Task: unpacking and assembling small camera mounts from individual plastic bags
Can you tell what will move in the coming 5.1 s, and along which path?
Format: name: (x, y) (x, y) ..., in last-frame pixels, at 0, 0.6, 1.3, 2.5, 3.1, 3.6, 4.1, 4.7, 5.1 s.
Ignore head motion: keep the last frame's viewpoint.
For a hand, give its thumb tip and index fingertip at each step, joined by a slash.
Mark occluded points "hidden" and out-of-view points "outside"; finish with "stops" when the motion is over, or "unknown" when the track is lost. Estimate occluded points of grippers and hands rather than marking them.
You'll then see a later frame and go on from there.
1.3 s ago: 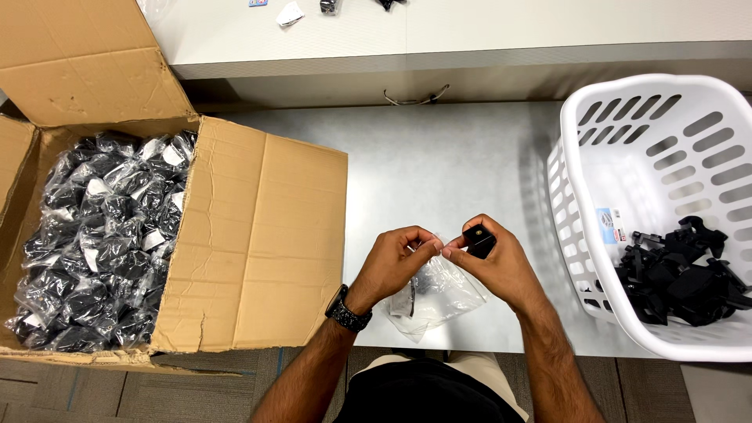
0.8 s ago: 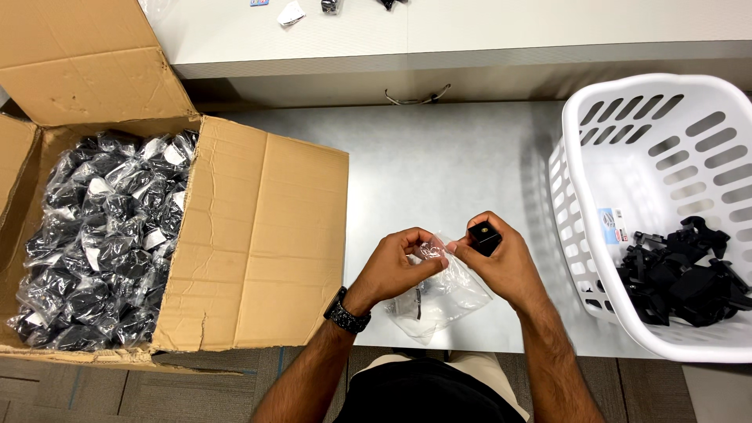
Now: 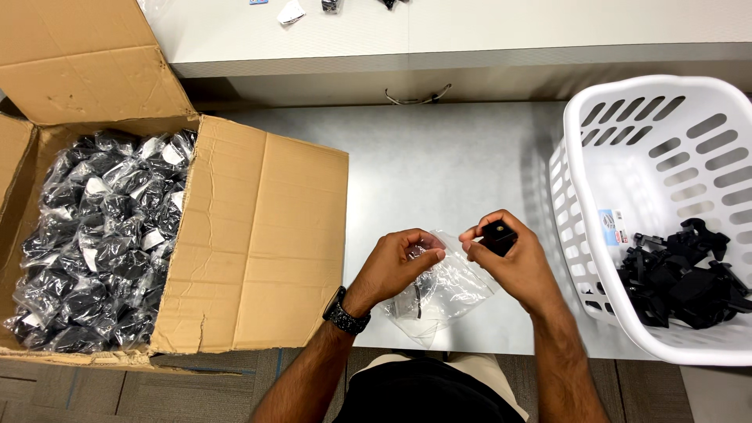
clear plastic bag: (437, 289) (438, 287) (439, 287) (439, 292) (440, 284) (438, 283) (423, 266) (428, 234) (445, 214)
black clamp mount with brass screw socket: (497, 237) (490, 246) (489, 246) (491, 238) (484, 236) (477, 239) (486, 245) (513, 251) (522, 251)
left hand: (443, 256)/(443, 249) (439, 237)/(444, 238) (440, 235)/(452, 240) (448, 246)/(448, 238) (449, 241)/(448, 238) (436, 233)/(433, 238) (407, 218)/(407, 223) (357, 193)/(378, 196) (419, 252)/(424, 246)
right hand: (466, 249)/(478, 235) (458, 267)/(470, 251) (460, 264)/(470, 244) (458, 256)/(472, 238) (454, 249)/(466, 234) (452, 255)/(459, 241) (462, 259)/(471, 247) (478, 256)/(496, 248) (483, 244)/(505, 243)

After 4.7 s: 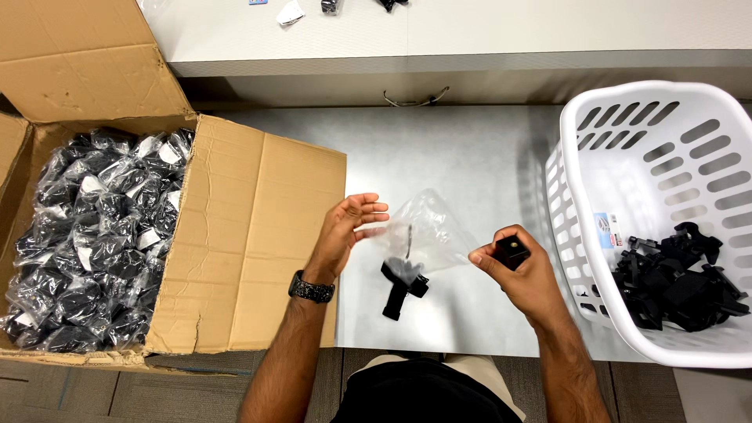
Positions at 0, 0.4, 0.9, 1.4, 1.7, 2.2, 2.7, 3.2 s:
clear plastic bag: (425, 235) (442, 216) (432, 232) (442, 249) (438, 254) (437, 256) (438, 258) (424, 241)
black clamp mount with brass screw socket: (510, 253) (518, 253) (516, 257) (515, 242) (510, 246) (509, 249) (509, 251) (489, 264)
left hand: (355, 194)/(376, 196) (417, 253)/(421, 247) (398, 241)/(403, 228) (417, 234)/(414, 235) (399, 216)/(412, 218) (386, 211)/(399, 220) (421, 240)/(422, 248) (390, 226)/(398, 230)
right hand: (475, 257)/(493, 250) (480, 245)/(502, 244) (482, 256)/(501, 249) (469, 232)/(494, 235) (472, 236)/(494, 239) (473, 237)/(492, 242) (473, 241)/(493, 245) (459, 253)/(474, 256)

